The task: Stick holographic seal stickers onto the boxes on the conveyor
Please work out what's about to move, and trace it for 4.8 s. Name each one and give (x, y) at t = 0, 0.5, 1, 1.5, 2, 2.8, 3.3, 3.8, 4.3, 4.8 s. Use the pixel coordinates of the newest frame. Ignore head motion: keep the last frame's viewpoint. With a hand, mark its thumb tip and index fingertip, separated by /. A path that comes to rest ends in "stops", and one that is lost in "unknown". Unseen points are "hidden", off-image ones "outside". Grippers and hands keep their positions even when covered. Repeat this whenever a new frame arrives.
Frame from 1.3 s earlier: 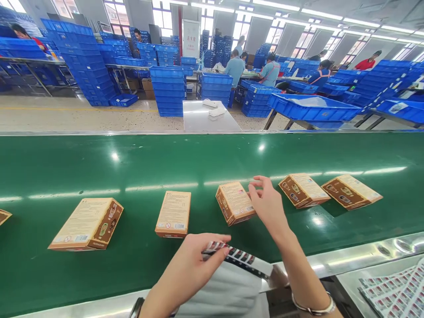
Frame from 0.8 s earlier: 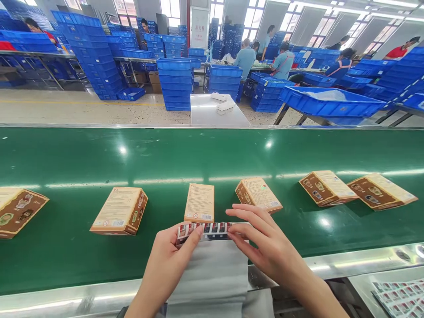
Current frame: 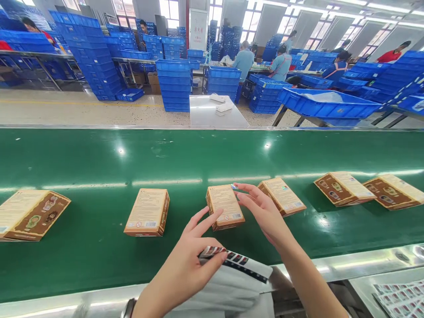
nearly used-up sticker sheet with white backing: (229, 284) (237, 284) (245, 279) (218, 272) (221, 286) (242, 284) (214, 281) (190, 277) (200, 286) (210, 286)
small holographic seal sticker: (235, 187) (248, 189) (272, 192) (272, 192) (272, 192) hidden hidden hidden hidden hidden
small holographic seal sticker: hidden hidden hidden hidden (218, 193) (243, 188) (265, 198) stops
small holographic seal sticker: hidden hidden hidden hidden hidden hidden hidden (194, 191) (177, 197) (184, 198)
left hand: (224, 253)/(226, 264) (243, 252)/(244, 266) (247, 243)/(247, 257) (211, 231)/(206, 250) (214, 249)/(214, 264) (241, 249)/(242, 264) (208, 237)/(202, 257) (171, 234)/(176, 242) (192, 242)/(197, 256) (204, 247)/(205, 265)
right hand: (239, 192)/(236, 187) (245, 191)/(245, 197) (264, 188)/(268, 182) (240, 236)/(236, 239) (223, 190)/(223, 194) (242, 185)/(249, 181) (225, 239)/(220, 237) (207, 197)/(203, 190) (191, 189)/(191, 194) (199, 192)/(201, 195)

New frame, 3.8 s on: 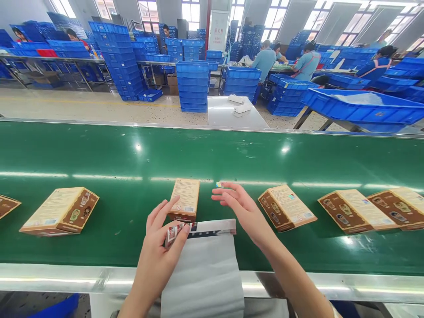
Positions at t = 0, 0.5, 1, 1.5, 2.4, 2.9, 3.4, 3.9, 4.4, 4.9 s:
nearly used-up sticker sheet with white backing: (204, 269) (213, 281) (224, 282) (219, 276) (172, 283) (183, 296) (199, 302) (217, 304) (188, 311) (148, 316)
small holographic seal sticker: (219, 184) (200, 189) (205, 191) (243, 202) (243, 202) (243, 202) (243, 202) (243, 202) (243, 202) hidden
small holographic seal sticker: hidden hidden hidden hidden (185, 194) (170, 200) (181, 212) (200, 207) (276, 225) (276, 225)
left hand: (188, 226)/(191, 234) (206, 237)/(211, 251) (218, 243)/(219, 261) (209, 240)/(208, 260) (132, 249)/(144, 247) (158, 265)/(170, 272) (179, 270)/(186, 284) (198, 275)/(205, 290) (179, 260)/(178, 287) (122, 270)/(131, 282)
right hand: (224, 194)/(220, 187) (208, 185)/(207, 190) (215, 189)/(216, 193) (231, 195)/(228, 193) (193, 203)/(191, 197) (175, 200)/(177, 201) (185, 206)/(188, 210) (201, 201)/(209, 195) (190, 261)/(182, 262) (193, 243)/(191, 247)

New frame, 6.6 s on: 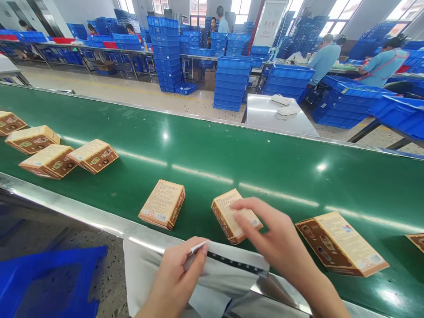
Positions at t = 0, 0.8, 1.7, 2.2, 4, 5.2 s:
nearly used-up sticker sheet with white backing: (222, 278) (197, 288) (211, 287) (214, 274) hidden hidden
small holographic seal sticker: hidden (222, 197) (218, 206) hidden hidden hidden
left hand: (208, 246)/(218, 253) (177, 252)/(185, 266) (196, 270)/(213, 277) (200, 254)/(205, 270) outside unknown
right hand: (235, 213)/(231, 208) (231, 212)/(227, 209) (217, 204)/(221, 211) (228, 230)/(220, 226) unknown

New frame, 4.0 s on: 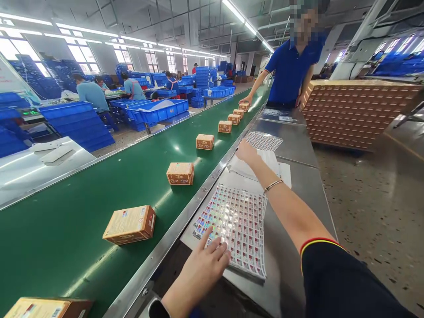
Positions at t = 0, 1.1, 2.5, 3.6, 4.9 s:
nearly used-up sticker sheet with white backing: (253, 166) (238, 181) hidden hidden hidden
full holographic sticker sheet: (233, 225) (226, 314) hidden hidden hidden
left hand: (229, 259)/(230, 257) outside unknown
right hand: (229, 154)/(234, 149) (232, 259)/(252, 197) outside outside unknown

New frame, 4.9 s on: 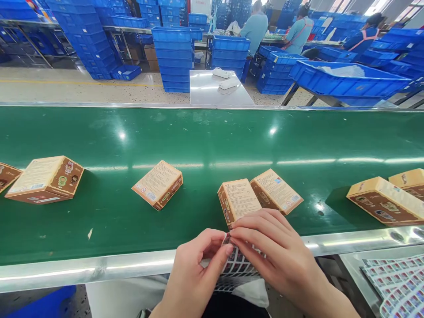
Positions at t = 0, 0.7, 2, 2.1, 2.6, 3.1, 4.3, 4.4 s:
full holographic sticker sheet: (235, 265) (213, 267) (216, 275) (215, 277) (198, 285) (159, 280) (150, 267) (148, 265)
small holographic seal sticker: hidden hidden hidden hidden hidden hidden (211, 158) (199, 161)
left hand: (231, 244)/(234, 247) (213, 248)/(217, 239) (239, 250)/(238, 257) (239, 251)/(237, 257) (237, 253)/(232, 258) (169, 230)/(174, 241) (164, 219)/(164, 234) (168, 223)/(162, 238)
right hand: (238, 236)/(232, 238) (222, 235)/(209, 236) (252, 185)/(253, 191) (252, 185)/(254, 190) (249, 186)/(262, 183) (178, 236)/(179, 237) (198, 187)/(213, 159) (190, 190)/(201, 164)

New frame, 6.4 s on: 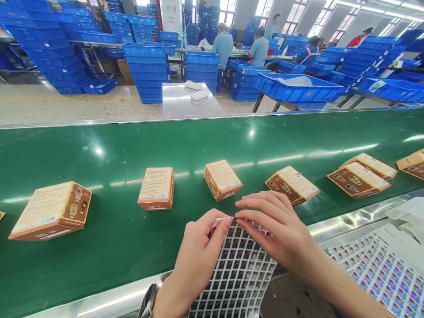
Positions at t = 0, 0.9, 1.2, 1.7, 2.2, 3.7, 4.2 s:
full holographic sticker sheet: (235, 269) (229, 265) (221, 269) (248, 246) (233, 248) (216, 255) (236, 245)
left hand: (232, 218)/(233, 233) (234, 207)/(232, 218) (231, 207)/(229, 218) (244, 203)/(242, 201) (226, 198)/(228, 209) (213, 209)/(213, 215) (225, 201)/(229, 206)
right hand: (243, 220)/(237, 220) (233, 167)/(233, 171) (232, 165)/(241, 159) (249, 202)/(253, 208) (240, 204)/(234, 207) (228, 202)/(228, 202) (241, 206)/(232, 207)

